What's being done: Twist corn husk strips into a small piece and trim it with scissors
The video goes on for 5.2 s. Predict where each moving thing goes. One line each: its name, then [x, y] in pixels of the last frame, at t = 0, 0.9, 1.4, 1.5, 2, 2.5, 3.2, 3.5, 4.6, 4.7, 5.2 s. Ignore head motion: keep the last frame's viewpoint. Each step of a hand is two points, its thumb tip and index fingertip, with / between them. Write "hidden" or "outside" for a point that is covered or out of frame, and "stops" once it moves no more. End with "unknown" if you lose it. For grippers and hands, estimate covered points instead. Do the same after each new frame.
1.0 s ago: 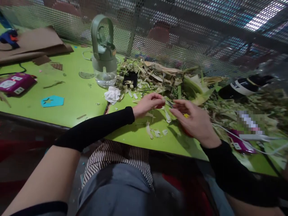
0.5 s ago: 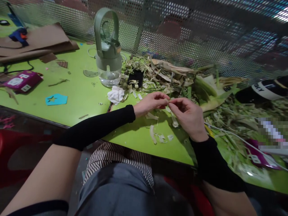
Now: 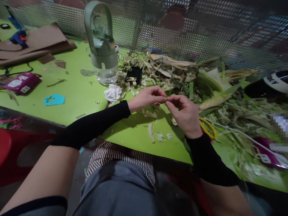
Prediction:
small bunch of pale corn husk strips: [166, 100] [158, 104] [160, 100] [164, 99] [168, 99] [171, 100] [168, 99] [163, 102] [164, 107] [163, 106] [167, 103]
left hand: [169, 98]/[165, 97] [154, 105]/[150, 106] [160, 104]/[159, 102] [164, 102]/[163, 99] [167, 102]/[167, 99] [177, 100]/[168, 102] [170, 100]/[165, 102] [165, 105]/[162, 107] [168, 107]/[165, 105] [166, 106]/[163, 104] [162, 108]/[163, 104]
right hand: [164, 101]/[165, 101] [162, 101]/[163, 101] [165, 100]/[167, 99] [171, 98]/[173, 97] [171, 101]/[171, 102] [173, 101]/[170, 102] [169, 101]/[172, 94] [166, 106]/[163, 103] [166, 106]/[163, 106] [166, 105]/[162, 106] [168, 104]/[166, 105]

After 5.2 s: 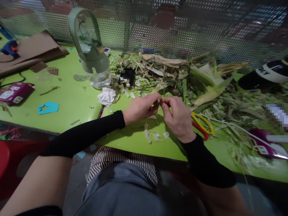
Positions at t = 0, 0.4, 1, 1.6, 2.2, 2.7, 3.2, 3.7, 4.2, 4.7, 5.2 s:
small bunch of pale corn husk strips: [160, 103] [157, 101] [155, 101] [156, 106] [158, 106] [160, 106] [156, 107] [156, 107] [136, 79] [144, 90] [144, 92]
left hand: [156, 107]/[157, 103] [159, 102]/[156, 103] [157, 103]/[154, 104] [154, 108]/[151, 108] [156, 106]/[157, 102] [161, 110]/[156, 109] [155, 112]/[152, 109] [156, 111]/[155, 111] [139, 75]/[135, 80] [146, 85]/[144, 88] [148, 88]/[146, 90]
right hand: [161, 103]/[160, 105] [160, 104]/[158, 105] [159, 104]/[159, 101] [158, 108]/[160, 114] [160, 108]/[165, 113] [161, 109]/[167, 115] [158, 111]/[162, 116] [159, 110]/[162, 117] [178, 91]/[181, 96] [167, 88]/[167, 91] [161, 94]/[163, 97]

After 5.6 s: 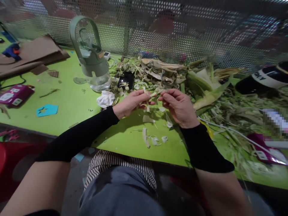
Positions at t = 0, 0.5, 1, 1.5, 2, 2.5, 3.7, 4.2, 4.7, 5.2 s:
small bunch of pale corn husk strips: [149, 98] [145, 97] [153, 100] [149, 99] [149, 100] [148, 100] [154, 103] [155, 101] [148, 98] [153, 98]
left hand: [152, 95]/[150, 97] [145, 94]/[143, 96] [156, 101]/[154, 101] [152, 98]/[151, 99] [153, 99]/[152, 101] [151, 99]/[148, 101] [157, 109]/[153, 109] [158, 101]/[158, 100] [149, 96]/[148, 95] [153, 97]/[151, 97]
right hand: [159, 96]/[162, 96] [196, 80]/[201, 83] [163, 95]/[165, 97] [166, 90]/[169, 96] [151, 105]/[148, 98] [155, 103]/[153, 105] [156, 102]/[157, 103] [155, 101]/[157, 105] [151, 105]/[148, 107] [155, 100]/[155, 99]

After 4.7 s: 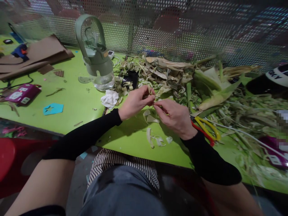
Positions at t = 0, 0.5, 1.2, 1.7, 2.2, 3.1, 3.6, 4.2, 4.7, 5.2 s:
small bunch of pale corn husk strips: [153, 98] [158, 98] [157, 99] [152, 96] [154, 101] [160, 99] [153, 104] [159, 96] [156, 99] [154, 101]
left hand: [154, 96]/[152, 95] [158, 97]/[156, 97] [160, 100]/[156, 99] [154, 94]/[153, 94] [155, 104]/[153, 106] [160, 97]/[159, 97] [155, 111]/[153, 106] [159, 94]/[156, 95] [155, 94]/[152, 95] [156, 103]/[157, 102]
right hand: [155, 105]/[152, 107] [160, 100]/[161, 99] [161, 99]/[162, 101] [157, 101]/[155, 102] [156, 106]/[153, 107] [170, 96]/[173, 105] [157, 103]/[157, 107] [166, 94]/[168, 100] [160, 97]/[163, 107] [156, 100]/[158, 100]

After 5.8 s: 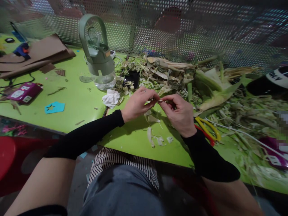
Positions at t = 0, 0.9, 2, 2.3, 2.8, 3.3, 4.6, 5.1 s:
left hand: [155, 100]/[156, 100] [156, 108]/[160, 110] [157, 104]/[158, 100] [159, 109]/[157, 108] [156, 98]/[152, 99] [156, 98]/[153, 99] [157, 102]/[154, 104] [158, 103]/[156, 103]
right hand: [158, 101]/[160, 102] [162, 100]/[163, 105] [159, 106]/[161, 106] [161, 104]/[162, 106] [159, 104]/[157, 102] [156, 105]/[155, 99] [158, 103]/[159, 105] [158, 100]/[159, 102]

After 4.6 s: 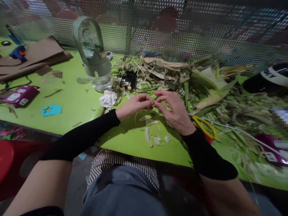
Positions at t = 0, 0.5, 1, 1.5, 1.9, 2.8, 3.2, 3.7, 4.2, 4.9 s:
left hand: [154, 102]/[151, 103] [155, 103]/[153, 103] [156, 103]/[154, 102] [154, 100]/[153, 100] [152, 102]/[153, 101] [154, 99]/[150, 101] [150, 93]/[147, 97] [156, 103]/[152, 107] [158, 104]/[154, 107] [154, 99]/[152, 104]
right hand: [155, 103]/[155, 105] [154, 100]/[156, 101] [155, 100]/[157, 100] [154, 102]/[155, 102] [155, 100]/[156, 102] [155, 101]/[155, 101] [155, 104]/[156, 108] [165, 99]/[168, 107] [167, 101]/[166, 108] [160, 100]/[162, 105]

